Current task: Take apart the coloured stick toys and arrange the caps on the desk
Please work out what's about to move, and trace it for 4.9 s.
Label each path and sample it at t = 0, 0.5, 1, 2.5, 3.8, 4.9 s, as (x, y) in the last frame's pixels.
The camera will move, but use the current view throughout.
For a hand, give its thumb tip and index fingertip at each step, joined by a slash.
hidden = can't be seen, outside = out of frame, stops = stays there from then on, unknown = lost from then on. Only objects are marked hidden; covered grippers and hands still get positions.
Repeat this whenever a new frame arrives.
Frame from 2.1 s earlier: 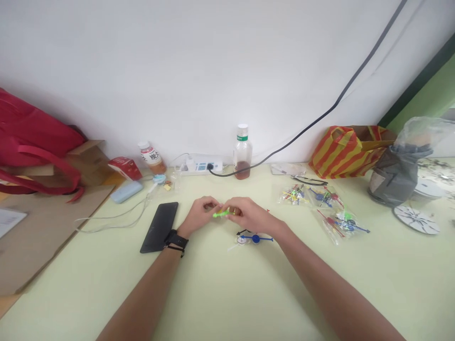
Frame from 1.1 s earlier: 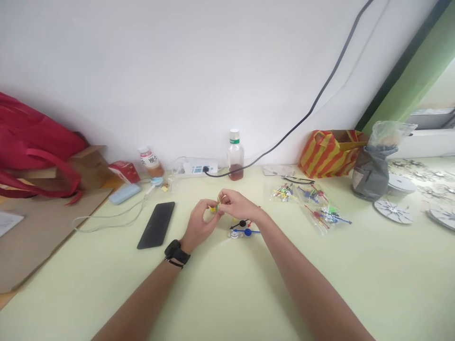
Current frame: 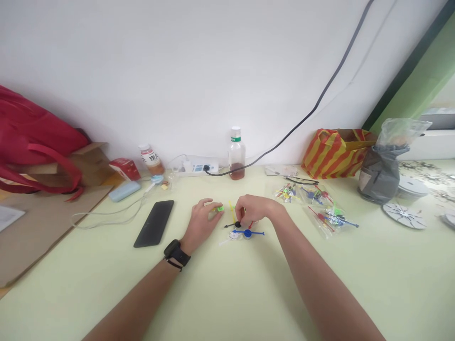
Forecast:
black plastic stick: (235, 224) (234, 219) (235, 202) (235, 214) (236, 217) (238, 221)
black round cap: (237, 224) (237, 220) (234, 202) (211, 212) stops
left hand: (222, 211)/(224, 207) (222, 211)/(223, 201) (218, 209)/(221, 199) (212, 215)/(215, 207) (213, 217)/(215, 209) (215, 217)/(215, 211)
right hand: (246, 228)/(243, 224) (244, 223)/(237, 222) (235, 206)/(234, 204) (244, 210)/(236, 208) (251, 201)/(246, 198) (239, 215)/(234, 214)

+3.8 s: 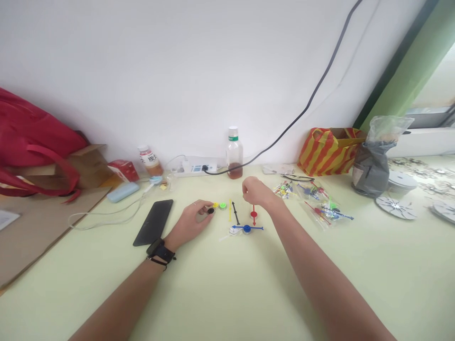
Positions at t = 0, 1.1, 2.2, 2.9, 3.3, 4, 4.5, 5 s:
white plastic stick: (228, 235) (228, 235) (242, 215) (218, 206) (218, 200) (239, 209) stops
white round cap: (233, 230) (233, 230) (242, 214) (217, 205) (219, 208) (223, 213) stops
red plastic stick: (254, 215) (255, 218) (255, 218) hidden hidden (254, 214) (254, 203) (217, 204)
red round cap: (254, 214) (254, 215) (254, 215) hidden hidden (254, 214) (252, 203) (236, 213)
blue plastic stick: (247, 228) (247, 228) (256, 224) (254, 221) stops
blue round cap: (247, 228) (247, 228) (254, 222) stops
left hand: (213, 213)/(215, 206) (215, 213)/(215, 208) (208, 204)/(208, 203) (215, 209)/(217, 202) (219, 212)/(219, 215) (226, 227)/(231, 206) (225, 225)/(226, 200) (217, 211)/(219, 210)
right hand: (250, 198)/(244, 195) (238, 211)/(234, 211) (237, 213)/(239, 211) (216, 206)/(213, 200) (219, 206)/(219, 204) (245, 207)/(243, 201) (255, 208)/(252, 206) (217, 209)/(219, 205)

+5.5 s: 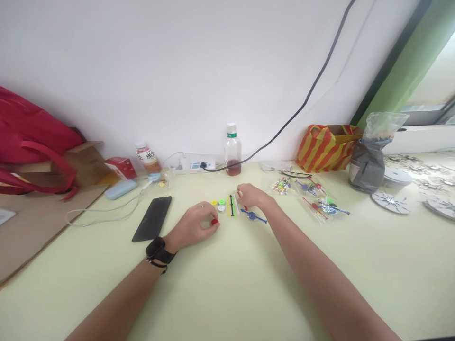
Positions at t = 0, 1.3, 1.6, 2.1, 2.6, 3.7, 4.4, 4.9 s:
yellow plastic stick: (229, 208) (222, 208) hidden hidden hidden (221, 215) stops
green plastic stick: (235, 206) (224, 207) (227, 214) (227, 214) (227, 214) (227, 214) (224, 216) (219, 219)
black plastic stick: (232, 206) (224, 208) (220, 209) stops
red plastic stick: (244, 205) (231, 212) (231, 212) (231, 212) (231, 212) (231, 212) (225, 216) (224, 215)
blue plastic stick: (253, 216) (250, 213) (241, 200) (226, 198) (213, 198) (236, 213) (227, 217) (223, 219)
blue round cap: (252, 216) (251, 212) (242, 200) (231, 200) hidden (218, 216) (218, 216) (212, 219)
left hand: (217, 222)/(219, 220) (219, 218)/(219, 216) (221, 221)/(225, 215) (222, 217)/(225, 209) (215, 209)/(217, 209) (221, 219)/(218, 194) stops
right hand: (242, 201)/(239, 197) (255, 223)/(255, 213) (243, 213)/(244, 201) (228, 204)/(231, 202) (217, 204)/(218, 203) (237, 209)/(233, 210) (223, 205)/(220, 202) (221, 206)/(214, 202)

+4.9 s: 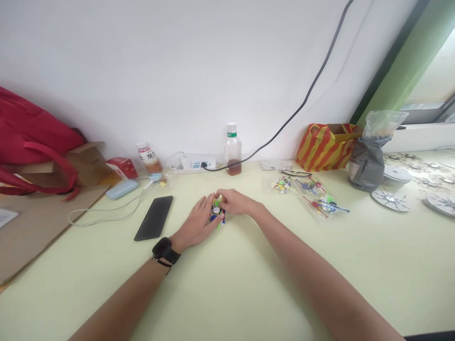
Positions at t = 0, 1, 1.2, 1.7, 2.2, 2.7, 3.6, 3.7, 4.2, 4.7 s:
clear plastic bag: (282, 185) (267, 194) (264, 192) (265, 194) (265, 181) (279, 167) hidden hidden hidden hidden
green plastic stick: hidden hidden hidden hidden hidden (240, 219) (226, 194) (224, 191) (227, 176) (231, 180)
green round cap: hidden hidden hidden hidden hidden (241, 218) (227, 194) (225, 191) (228, 182) (235, 181)
red plastic stick: hidden hidden hidden hidden hidden (251, 204) (251, 198) (253, 206) (266, 211) (266, 211)
yellow plastic stick: hidden hidden hidden hidden hidden (254, 214) (254, 214) (251, 217) (265, 209) (265, 209)
left hand: (222, 217)/(217, 194) (220, 212)/(219, 198) (220, 212)/(218, 198) (215, 207)/(214, 195) (215, 192)/(215, 187) (249, 210)/(248, 198) (237, 187)/(235, 182) (235, 186)/(231, 181) (234, 175)/(227, 175) (239, 185)/(240, 179)
right hand: (222, 206)/(215, 202) (257, 188)/(257, 185) (263, 178)/(261, 178) (266, 187)/(266, 188) (261, 176)/(264, 169) (289, 154)/(291, 150) (246, 200)/(241, 194) (249, 209)/(243, 206) (232, 182)/(231, 180) (237, 183)/(238, 180)

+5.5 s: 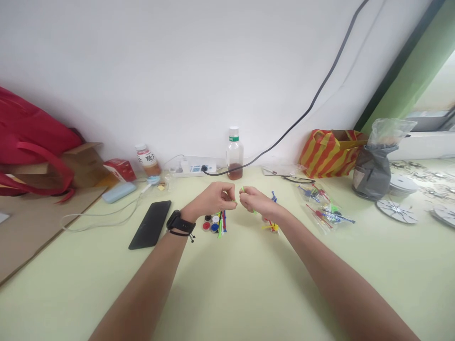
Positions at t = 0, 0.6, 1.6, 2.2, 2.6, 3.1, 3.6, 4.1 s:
green plastic stick: (242, 191) (251, 214) stops
green round cap: (235, 203) (232, 211) stops
red plastic stick: (269, 221) (269, 221) (244, 194) (253, 206) (251, 212) stops
red round cap: (264, 219) (264, 219) (243, 190) (246, 215) (239, 215) stops
yellow plastic stick: (271, 227) (271, 227) (271, 227) (271, 227) (271, 227) (277, 222) (272, 227) (258, 189)
yellow round cap: (274, 227) (274, 227) (274, 227) (274, 227) (274, 227) (277, 222) (274, 225) (259, 195)
left hand: (236, 206)/(232, 203) (237, 219)/(235, 214) (246, 194)/(248, 192) (248, 220)/(249, 220) (239, 219)/(240, 214) (239, 219)/(238, 214) (241, 217)/(241, 215) (244, 197)/(241, 192)
right hand: (241, 200)/(245, 199) (266, 213)/(268, 209) (246, 194)/(245, 191) (252, 207)/(248, 203) (252, 212)/(248, 211) (282, 225)/(271, 222) (277, 229)/(272, 225) (255, 194)/(260, 195)

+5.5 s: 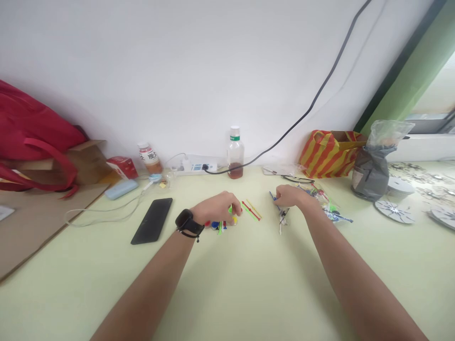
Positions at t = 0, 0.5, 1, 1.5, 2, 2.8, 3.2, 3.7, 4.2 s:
blue plastic stick: (274, 199) (265, 188) (258, 187) (255, 186) (251, 187) (245, 186) (245, 184) (256, 208) (251, 213)
blue round cap: (274, 199) (266, 188) (258, 187) (254, 186) (249, 187) (245, 187) (241, 196) (243, 218) (238, 215)
left hand: (234, 224)/(237, 220) (234, 219)/(234, 211) (233, 217)/(237, 208) (240, 211)/(243, 208) (244, 200)/(247, 191) (249, 190)/(248, 187) (244, 200)/(244, 199) (247, 225)/(249, 223) (238, 218)/(240, 209)
right hand: (278, 203)/(277, 200) (269, 193)/(269, 193) (259, 191)/(261, 189) (254, 190)/(258, 190) (249, 190)/(251, 192) (248, 190)/(246, 187) (250, 193)/(246, 192) (258, 206)/(254, 204) (252, 211)/(245, 210)

